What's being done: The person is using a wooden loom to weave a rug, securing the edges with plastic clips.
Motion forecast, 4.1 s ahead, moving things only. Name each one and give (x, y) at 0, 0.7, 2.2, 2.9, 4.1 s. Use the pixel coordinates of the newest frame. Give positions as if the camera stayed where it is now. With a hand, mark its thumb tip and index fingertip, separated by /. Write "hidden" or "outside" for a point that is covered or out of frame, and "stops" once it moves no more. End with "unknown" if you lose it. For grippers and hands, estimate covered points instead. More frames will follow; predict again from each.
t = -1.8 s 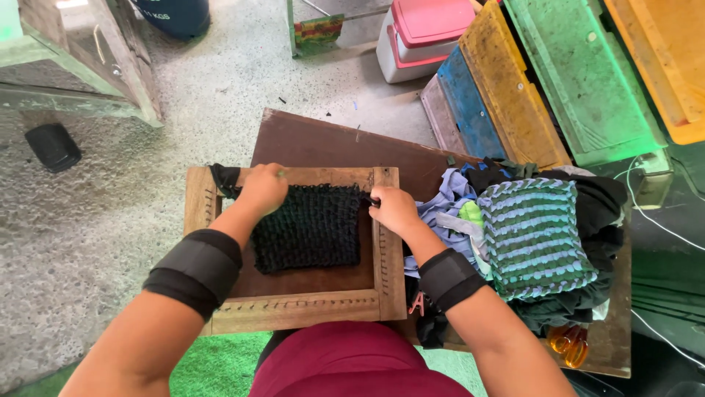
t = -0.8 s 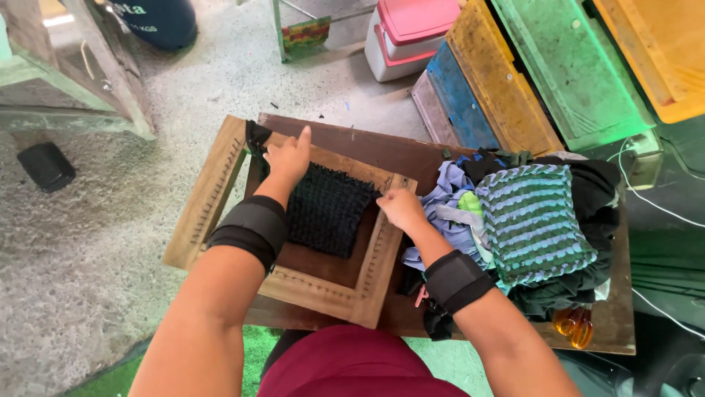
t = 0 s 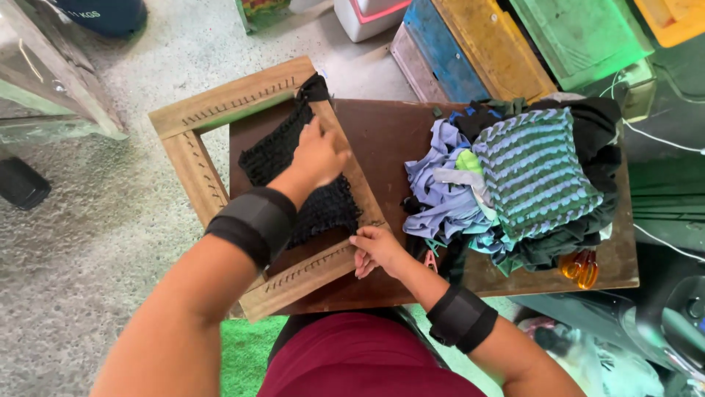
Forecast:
left hand: (347, 153)/(334, 134) (351, 216)/(361, 211) (361, 211)/(360, 206) (348, 220)/(347, 211) (350, 216)/(352, 213)
right hand: (353, 238)/(355, 245) (367, 232)/(366, 231) (357, 256)/(352, 236) (353, 249)/(353, 234) (358, 219)/(365, 215)

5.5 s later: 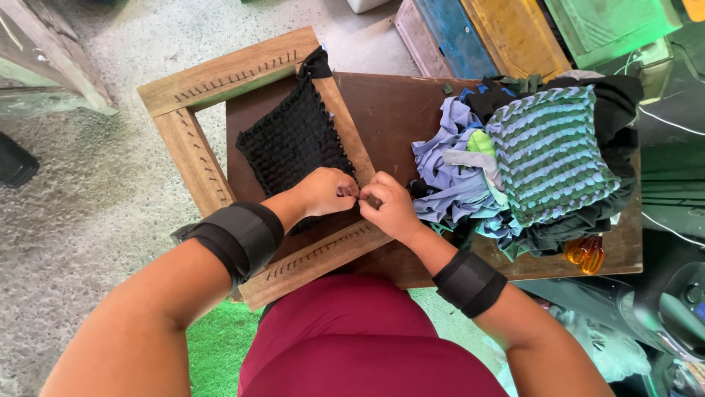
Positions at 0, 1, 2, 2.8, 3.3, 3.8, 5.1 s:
pink plastic clip: hidden (417, 236) (369, 174) stops
teal plastic clip: (438, 228) hidden hidden (392, 185) (361, 156) (361, 163) (362, 157)
left hand: (349, 199)/(355, 194) (345, 201)/(347, 200) (342, 208)/(347, 204) (342, 212)/(349, 205) (349, 204)/(351, 202) (357, 195)/(358, 190) (357, 182)/(354, 181)
right hand: (361, 203)/(364, 198) (416, 248)/(433, 241) (390, 185)/(391, 168) (397, 195)/(393, 179) (376, 159)/(361, 146) (374, 167)/(362, 147) (356, 195)/(359, 187)

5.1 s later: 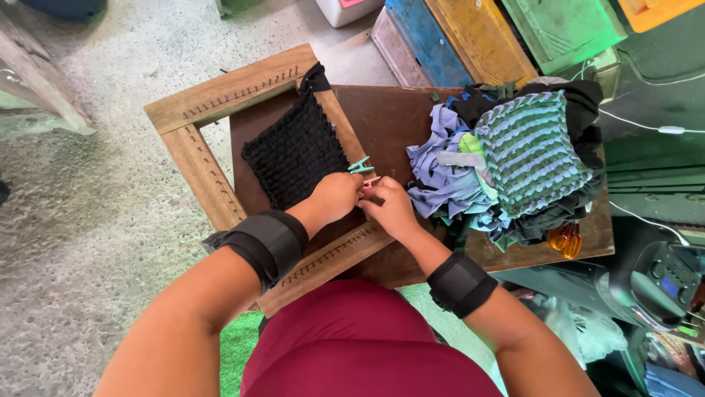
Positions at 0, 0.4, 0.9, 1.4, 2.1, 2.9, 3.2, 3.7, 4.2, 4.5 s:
left hand: (360, 192)/(357, 191) (362, 210)/(364, 195) (353, 200)/(360, 194) (377, 189)/(376, 188) (363, 199)/(369, 200) (356, 202)/(358, 196) (358, 205)/(358, 198) (356, 202)/(358, 201) stops
right hand: (360, 204)/(363, 196) (363, 202)/(367, 198) (354, 223)/(358, 217) (355, 223)/(359, 215) (356, 227)/(360, 221) (363, 218)/(365, 211) (364, 201)/(365, 195) (366, 201)/(370, 194) (365, 202)/(369, 197) (361, 202)/(364, 198)

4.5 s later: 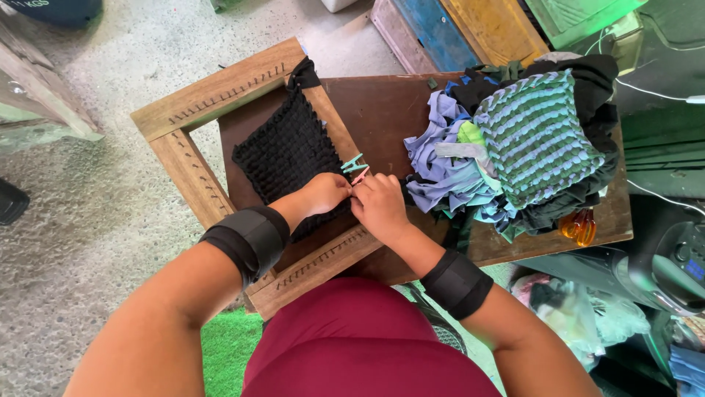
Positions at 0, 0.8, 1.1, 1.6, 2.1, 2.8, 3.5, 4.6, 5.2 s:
black woven rug: (289, 159) (289, 158) (291, 156) (287, 161) (291, 162) (296, 163) (302, 172) (297, 173) (285, 165)
pink plastic clip: (359, 176) (359, 176) (359, 176) (359, 176) (359, 176) (371, 192) (358, 157) (349, 162) (349, 162)
left hand: (350, 192)/(349, 194) (348, 194)/(351, 187) (345, 198)/(350, 191) (347, 208)/(352, 203) (344, 197)/(349, 191) (344, 190)/(344, 183) (350, 193)/(353, 190) (350, 197)/(348, 192) (348, 203)/(354, 198)
right hand: (352, 200)/(354, 195) (353, 200)/(359, 193) (349, 205)/(352, 183) (351, 205)/(352, 196) (354, 208)/(348, 189) (377, 195)/(376, 186) (362, 158)/(362, 150) (354, 206)/(357, 200) (355, 207)/(359, 203)

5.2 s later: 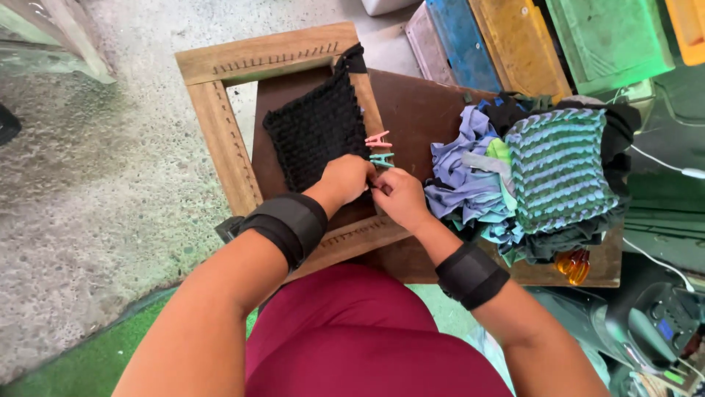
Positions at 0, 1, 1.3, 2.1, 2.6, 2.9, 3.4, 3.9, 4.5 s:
left hand: (368, 188)/(374, 185) (383, 178)/(379, 176) (380, 177)/(381, 172) (373, 190)/(364, 184) (368, 196)/(371, 184) (367, 190)/(371, 183) (368, 190)/(368, 189) stops
right hand: (374, 193)/(379, 189) (368, 209)/(371, 200) (368, 209)/(371, 201) (369, 210)/(373, 202) (375, 193)/(375, 188) (376, 191)/(382, 192) (377, 187)/(381, 185) (375, 196)/(378, 187) (373, 195)/(376, 192)

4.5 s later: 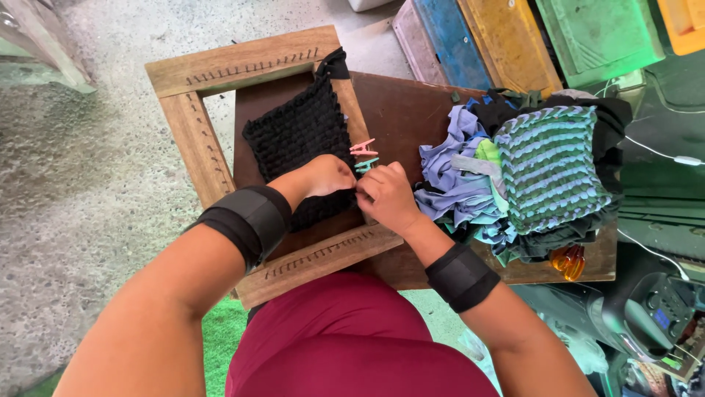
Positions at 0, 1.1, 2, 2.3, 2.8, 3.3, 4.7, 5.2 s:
teal plastic clip: (366, 165) (366, 165) (366, 165) (366, 165) (366, 165) (366, 165) (362, 133) (360, 136)
left hand: (354, 183)/(353, 184) (353, 176)/(353, 172) (360, 204)/(346, 194) (346, 208)/(340, 198) (343, 208)/(335, 194) (350, 191)/(356, 187) (350, 192)/(353, 186) (353, 181)/(353, 179)
right hand: (360, 194)/(363, 191) (361, 189)/(364, 184) (358, 191)/(366, 188) (364, 181)/(371, 179) (355, 204)/(358, 200) (356, 203)/(359, 195) (376, 139)/(370, 128) (368, 149)/(365, 132)

